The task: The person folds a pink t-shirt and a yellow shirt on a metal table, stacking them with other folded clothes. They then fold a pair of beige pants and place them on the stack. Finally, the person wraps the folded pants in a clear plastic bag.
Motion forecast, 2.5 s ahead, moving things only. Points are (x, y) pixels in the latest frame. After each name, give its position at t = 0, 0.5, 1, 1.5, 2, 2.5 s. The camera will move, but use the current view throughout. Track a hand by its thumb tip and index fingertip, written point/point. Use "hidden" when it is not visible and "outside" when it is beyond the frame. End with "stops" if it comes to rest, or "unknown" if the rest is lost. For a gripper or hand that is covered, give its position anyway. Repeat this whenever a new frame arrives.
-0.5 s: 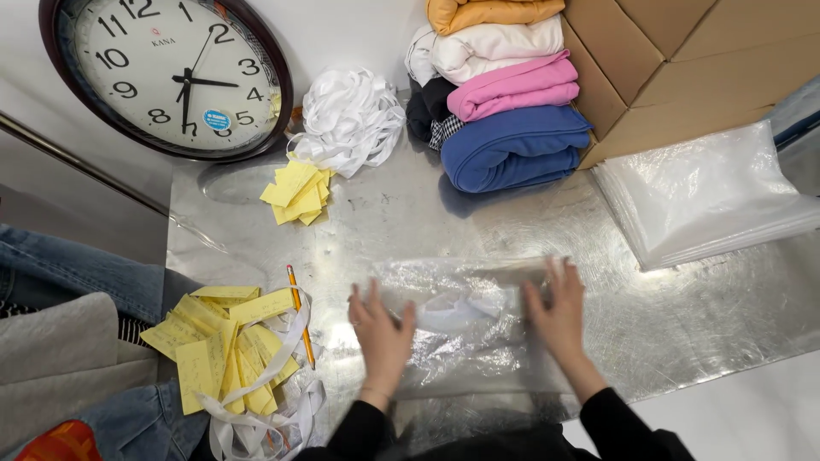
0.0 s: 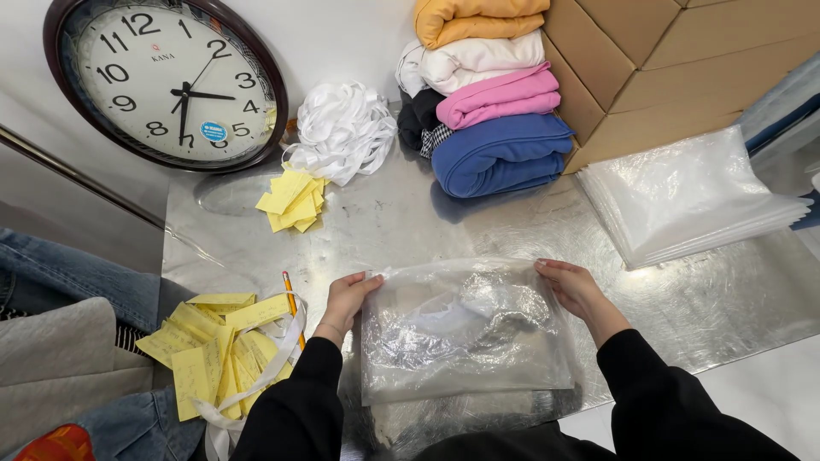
clear plastic zip bag: (461, 330) (466, 255) (461, 224) (465, 340) (459, 337) (461, 333)
left hand: (384, 278)/(369, 276) (341, 257)/(330, 237) (347, 223)/(335, 206) (386, 443)/(395, 414) (453, 358)/(439, 309) (456, 361)/(443, 317)
right hand: (533, 265)/(537, 261) (603, 221)/(614, 200) (582, 188)/(598, 163) (584, 389)/(555, 360) (465, 325)/(475, 285) (472, 327)/(479, 291)

